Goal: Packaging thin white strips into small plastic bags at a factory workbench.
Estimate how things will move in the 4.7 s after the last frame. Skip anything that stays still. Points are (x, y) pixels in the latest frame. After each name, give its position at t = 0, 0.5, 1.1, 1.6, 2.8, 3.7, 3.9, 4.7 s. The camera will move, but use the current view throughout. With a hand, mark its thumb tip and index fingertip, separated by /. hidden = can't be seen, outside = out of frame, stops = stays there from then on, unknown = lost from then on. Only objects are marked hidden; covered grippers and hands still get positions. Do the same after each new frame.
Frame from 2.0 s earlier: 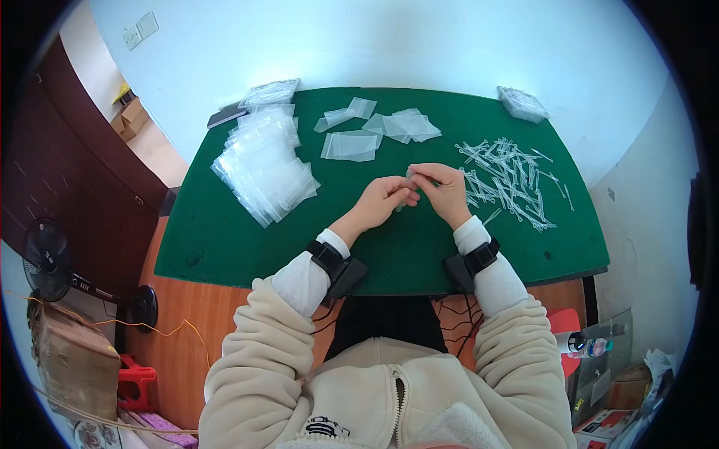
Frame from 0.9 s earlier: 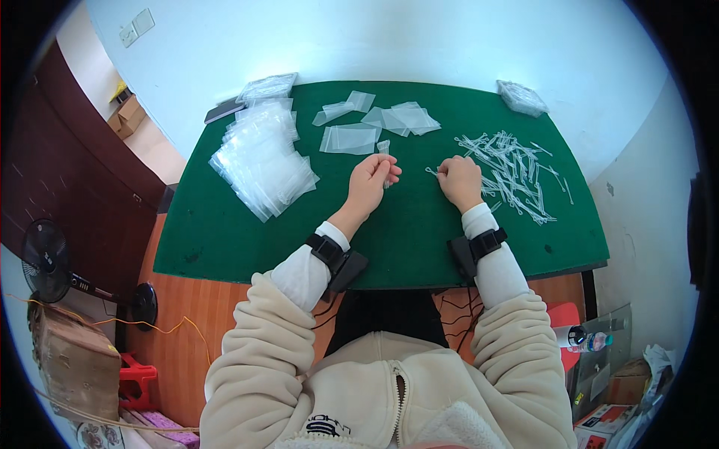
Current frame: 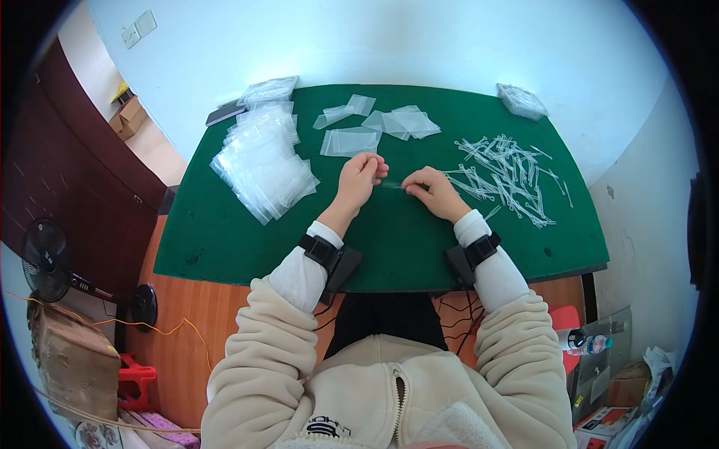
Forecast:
bundle of thin white strips: (371, 163) (401, 178) (403, 181) (406, 172) hidden (399, 161) (401, 165) (406, 168)
thin white strip: hidden hidden hidden hidden (436, 177) (410, 179) (408, 175) hidden
left hand: (373, 157)/(381, 158) (400, 184)/(405, 191) (404, 188)/(411, 186) (405, 178)/(414, 185) unknown
right hand: (411, 188)/(410, 187) (414, 179)/(416, 168) (410, 179)/(412, 166) (412, 173)/(415, 162) (449, 180)/(449, 179) (416, 171)/(416, 163) stops

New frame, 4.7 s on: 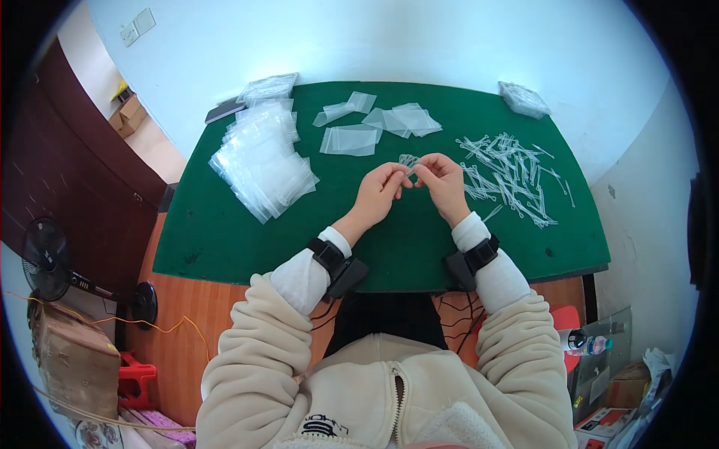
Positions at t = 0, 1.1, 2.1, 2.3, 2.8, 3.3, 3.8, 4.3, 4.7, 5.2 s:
bundle of thin white strips: (407, 166) (404, 162) (405, 177) (405, 183) (412, 191) (402, 173) (390, 170) (404, 181) stops
thin white strip: hidden hidden hidden hidden hidden (448, 171) (426, 165) (416, 176) hidden hidden
left hand: (401, 173)/(409, 173) (397, 168)/(406, 168) (405, 175)/(415, 179) (409, 183)/(419, 184) (411, 197)/(418, 199) (404, 180)/(410, 181) (393, 170)/(400, 171) (407, 182)/(416, 185) (409, 187)/(418, 188) (405, 191)/(412, 191)
right hand: (417, 167)/(418, 164) (425, 163)/(417, 150) (421, 166)/(415, 159) (420, 170)/(414, 161) (433, 165)/(429, 153) (453, 171)/(452, 167) (427, 161)/(425, 154) (418, 168)/(417, 161) (417, 171)/(414, 162) (413, 177)/(410, 172)

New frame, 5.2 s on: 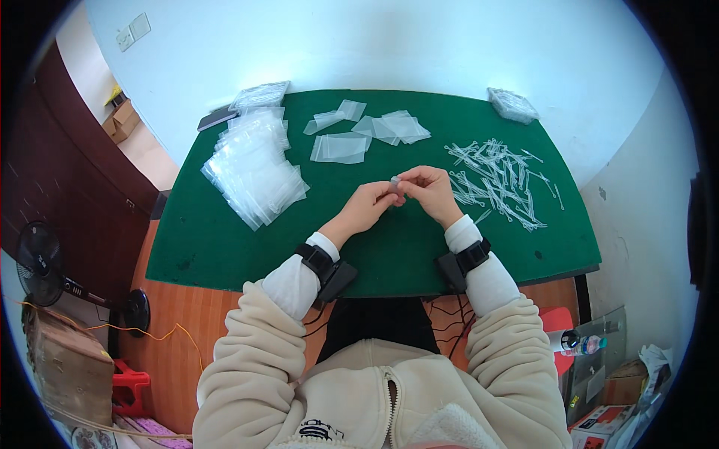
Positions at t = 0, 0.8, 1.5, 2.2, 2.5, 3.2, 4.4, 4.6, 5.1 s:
bundle of thin white strips: (394, 189) (391, 186) (388, 184) (398, 193) (399, 191) (392, 188) (340, 159) stops
small clear zip bag: (338, 149) (338, 149) (338, 149) (338, 149) (338, 149) (338, 149) (383, 188) (387, 187) (380, 179)
thin white strip: hidden (438, 188) (410, 190) (406, 187) hidden hidden hidden hidden hidden
right hand: (401, 184)/(399, 179) (448, 186)/(446, 187) (412, 176)/(408, 169) (409, 174)/(406, 171) (408, 176)/(405, 172) (400, 184)/(399, 182) (391, 199)/(382, 176) (377, 201)/(367, 165) (370, 193)/(374, 152)

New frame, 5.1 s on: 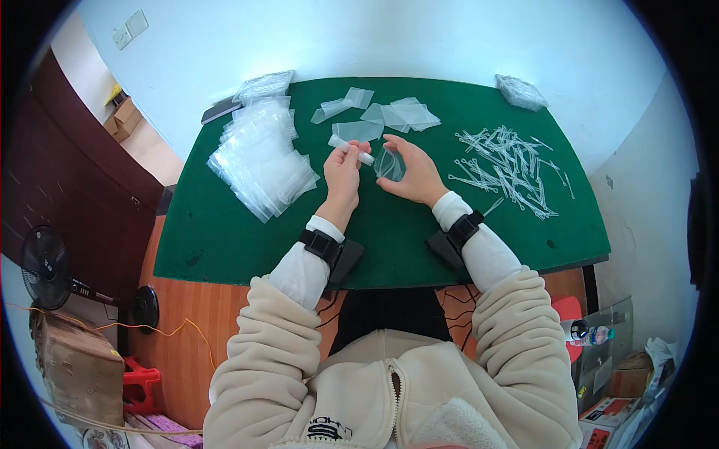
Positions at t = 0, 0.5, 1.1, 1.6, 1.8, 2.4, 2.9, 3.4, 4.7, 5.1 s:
bundle of thin white strips: (352, 150) (363, 155) (396, 194) (394, 195) (395, 191) (379, 166) (388, 161) (370, 153) (378, 184) (394, 210)
small clear zip bag: (393, 168) (394, 187) (393, 223) (384, 206) (388, 196) (381, 168) (387, 163) (373, 153) (382, 180) (395, 207)
left hand: (353, 145)/(358, 143) (367, 151)/(372, 149) (399, 184)/(402, 185) (394, 186)/(388, 180) (393, 171)/(387, 167) (359, 140)/(356, 143) (364, 144)/(364, 153) (353, 143)/(354, 145) (365, 151)/(364, 159) (390, 175)/(385, 183)
right hand: (382, 183)/(385, 141) (375, 178)/(384, 139) (390, 164)/(395, 171) (392, 162)/(395, 167) (400, 155)/(396, 154) (394, 160)/(395, 167) (413, 142)/(415, 156) (395, 160)/(399, 143) (407, 154)/(413, 168) (393, 168)/(394, 174)

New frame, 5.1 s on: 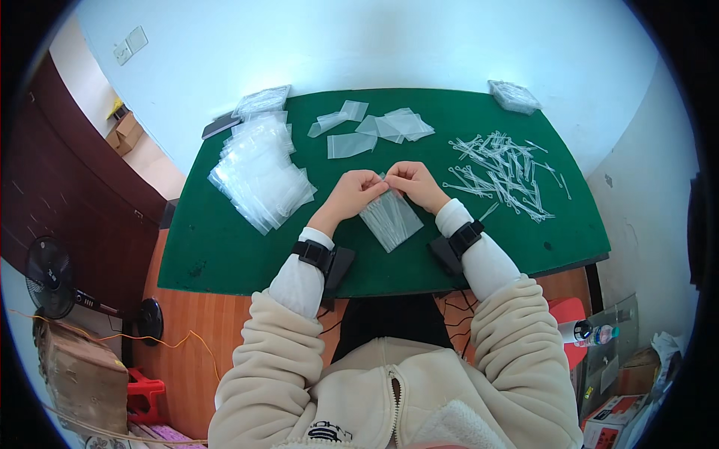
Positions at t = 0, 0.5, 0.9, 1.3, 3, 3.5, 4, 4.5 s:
bundle of thin white strips: (390, 219) (390, 216) (392, 203) (392, 216) (387, 210) stops
small clear zip bag: (390, 216) (390, 212) (392, 198) (393, 211) (388, 205) (386, 204) (384, 208) (388, 203)
left hand: (385, 185)/(380, 193) (381, 181)/(379, 183) (370, 179)/(367, 180) (378, 187)/(376, 185) (488, 427)/(501, 418) (482, 415)/(498, 405) (383, 183)/(378, 181) (370, 180)/(367, 181)

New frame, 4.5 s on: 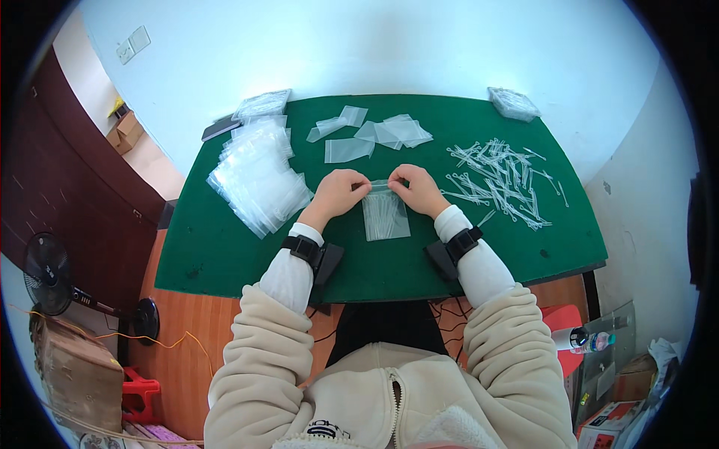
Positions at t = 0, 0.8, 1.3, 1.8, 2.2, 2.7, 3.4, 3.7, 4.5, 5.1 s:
bundle of thin white strips: (384, 216) (390, 218) (382, 222) (394, 226) (392, 216) (377, 229) (393, 229) (391, 227) (388, 225) (399, 211)
small clear zip bag: (385, 210) (390, 213) (382, 216) (395, 221) (392, 211) (377, 224) (394, 225) (392, 222) (388, 220) (399, 204)
left hand: (368, 187)/(365, 188) (370, 194)/(367, 191) (370, 192)/(368, 191) (378, 198)/(374, 196) (369, 191)/(366, 191) (377, 200)/(373, 196) (376, 200)/(373, 198) (377, 200)/(374, 197) (377, 198)/(373, 194) (372, 193)/(367, 196)
right hand: (392, 186)/(394, 186) (398, 187)/(400, 187) (391, 190)/(394, 189) (384, 198)/(386, 197) (400, 186)/(403, 185) (383, 196)/(387, 195) (385, 198)/(386, 195) (386, 197)/(389, 195) (387, 186)/(389, 186) (399, 172)/(402, 176)

